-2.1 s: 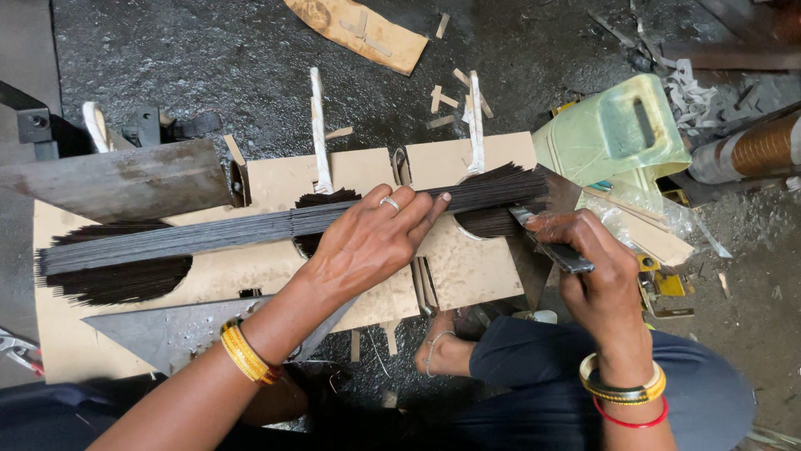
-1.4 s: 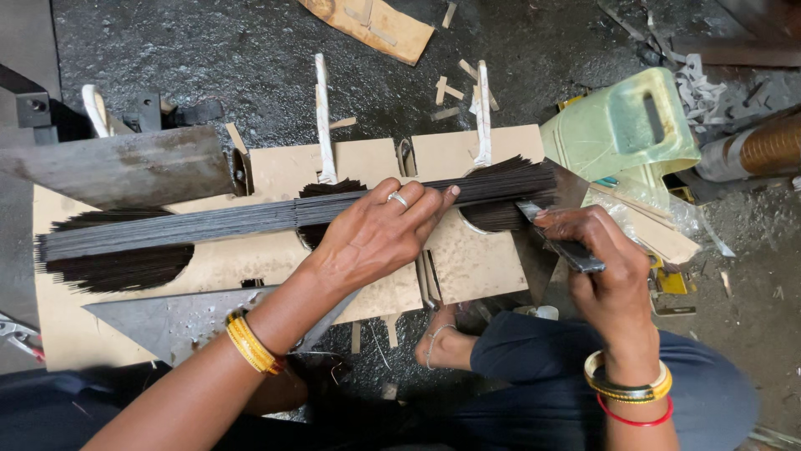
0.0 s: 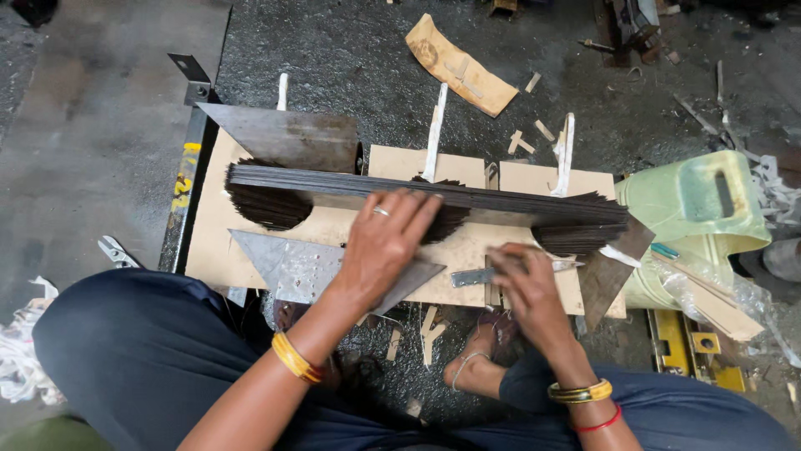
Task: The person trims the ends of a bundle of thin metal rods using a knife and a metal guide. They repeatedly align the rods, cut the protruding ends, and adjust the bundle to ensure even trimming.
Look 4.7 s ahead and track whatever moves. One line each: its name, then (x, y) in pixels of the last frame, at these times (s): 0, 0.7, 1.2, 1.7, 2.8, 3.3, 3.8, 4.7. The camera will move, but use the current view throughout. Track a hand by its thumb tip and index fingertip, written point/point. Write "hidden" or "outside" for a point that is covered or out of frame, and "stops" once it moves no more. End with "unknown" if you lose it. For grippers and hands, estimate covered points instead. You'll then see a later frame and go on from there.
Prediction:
left hand: (421, 226)/(436, 193) (404, 218)/(416, 194) (394, 208)/(404, 205) (396, 204)/(403, 206) (415, 215)/(418, 196) (416, 215)/(420, 206) stops
right hand: (509, 276)/(505, 248) (604, 225)/(608, 221) (589, 227)/(605, 227) (589, 231)/(605, 231) (613, 191)/(630, 181) (602, 228)/(619, 225) stops

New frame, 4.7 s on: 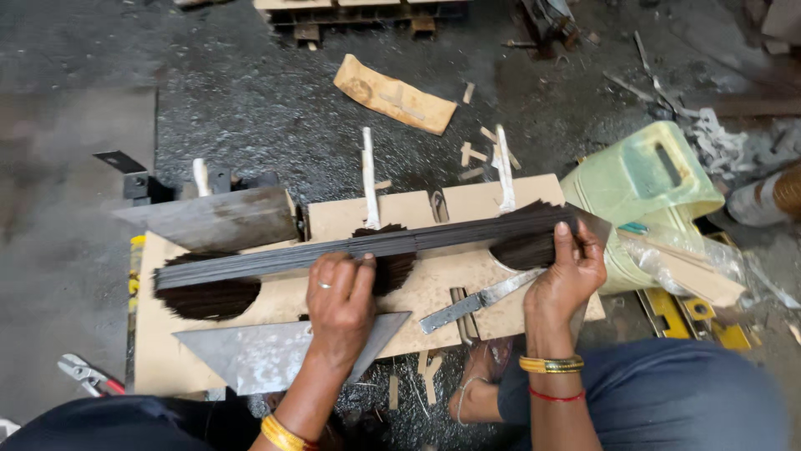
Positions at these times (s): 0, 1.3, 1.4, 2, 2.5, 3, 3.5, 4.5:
thin trapezoid steel sheet: (303, 353) (303, 353) (303, 353) (303, 353) (315, 347) (325, 344) (391, 322) (548, 224)
left hand: (368, 262)/(368, 256) (357, 282)/(360, 258) (352, 285)/(357, 261) (325, 296)/(329, 256) (283, 396)/(273, 310) (284, 389)/(280, 310) (359, 344)/(359, 295) (468, 309)/(446, 254)
right hand: (561, 228)/(576, 225) (547, 232)/(571, 231) (546, 234)/(570, 234) (554, 246)/(592, 232) (382, 342)/(362, 310) (396, 332)/(361, 307) (437, 320)/(427, 281) (619, 220)/(579, 194)

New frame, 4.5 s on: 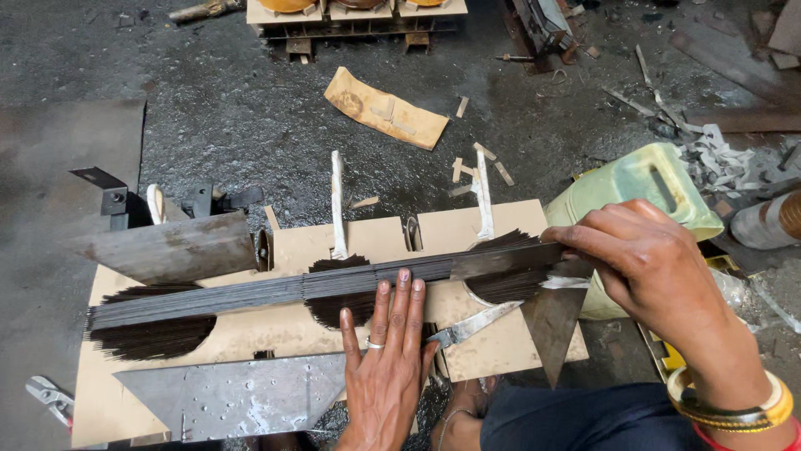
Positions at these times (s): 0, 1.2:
thin trapezoid steel sheet: (519, 261) (440, 271)
left hand: (440, 345)/(415, 287) (385, 298)/(397, 271)
right hand: (595, 257)/(552, 229) (492, 277)/(456, 255)

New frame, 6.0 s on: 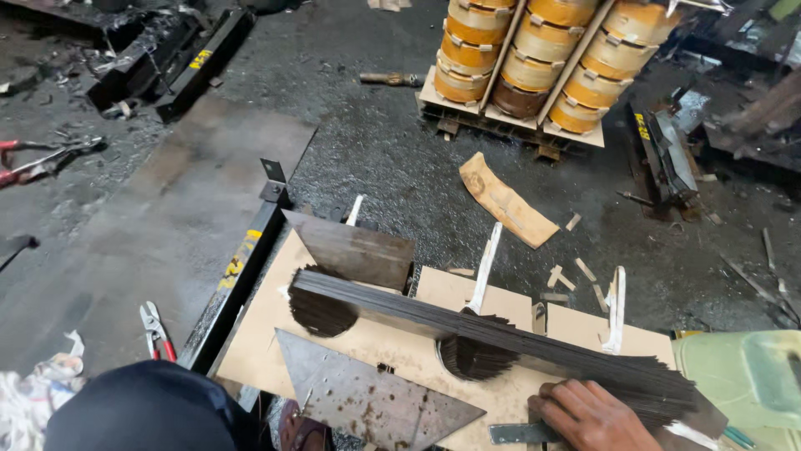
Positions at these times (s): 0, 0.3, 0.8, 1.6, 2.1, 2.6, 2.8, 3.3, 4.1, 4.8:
metal knife with wrapped handle: (538, 432) (536, 431) (530, 427) (617, 431) (595, 424) (582, 413) (518, 414) (578, 385) (593, 374) (593, 374)
left hand: outside/(315, 450) outside unknown
right hand: (559, 421)/(534, 396) (550, 418)/(527, 397) (550, 432)/(529, 406) outside/(605, 435) (569, 432)/(581, 416) (542, 418)/(547, 404) outside/(513, 437) (557, 395)/(564, 373) (558, 407)/(557, 382) (503, 435)/(484, 409)

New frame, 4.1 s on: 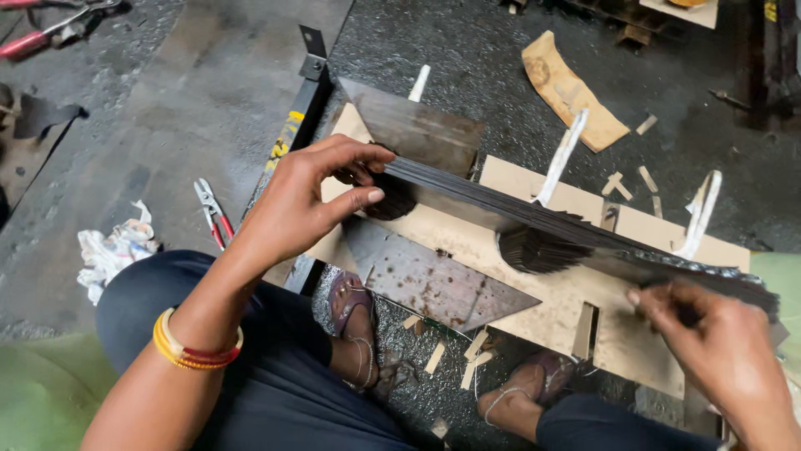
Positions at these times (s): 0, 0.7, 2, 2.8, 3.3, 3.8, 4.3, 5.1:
metal knife with wrapped handle: (670, 263) (670, 263) (670, 263) (610, 311) (798, 373) (594, 278) (608, 236) (583, 242)
thin trapezoid steel sheet: (432, 282) (436, 285) (450, 206) (460, 198) (455, 198) (437, 195) (447, 196) (441, 192)
left hand: (382, 213)/(393, 160) (405, 313)/(449, 253) (426, 209)/(422, 189) (472, 211)/(484, 201) (465, 209)/(488, 198) (464, 192)/(469, 188) (410, 184)/(418, 168) (360, 154)/(372, 144)
right hand: (616, 297)/(619, 275) (553, 317)/(537, 294) (707, 296)/(733, 253) (603, 347)/(609, 325) outside (603, 283)/(610, 262) (589, 239)/(603, 217) (558, 249)/(576, 227)

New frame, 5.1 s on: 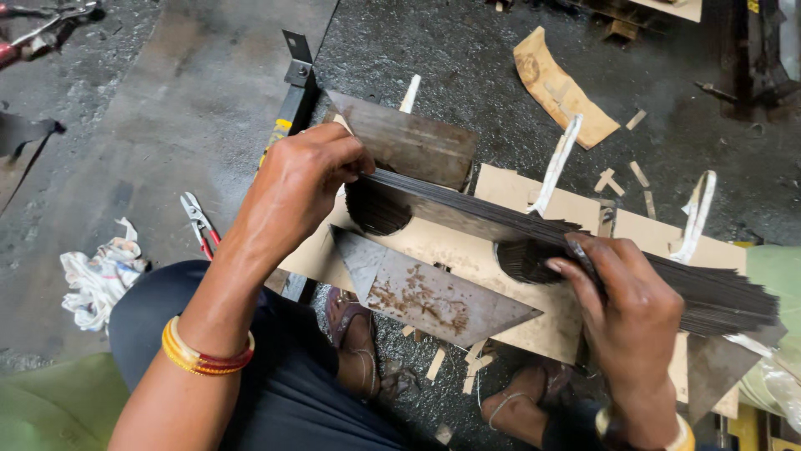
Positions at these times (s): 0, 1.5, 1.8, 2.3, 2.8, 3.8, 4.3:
metal knife with wrapped handle: (582, 257) (417, 256) (433, 204) (411, 260) (422, 248) (587, 336) (585, 338)
left hand: (350, 172)/(362, 162) (344, 183)/(337, 171) (345, 182)/(338, 170) (323, 181)/(331, 174) (322, 180)/(327, 177) (326, 173)/(325, 177) (346, 173)/(332, 190)
right hand: (557, 263)/(574, 240) (427, 281)/(429, 270) (446, 221)/(442, 211) (422, 284)/(422, 266) (430, 256)/(437, 248) (535, 338)/(542, 312) (591, 273)/(596, 250)

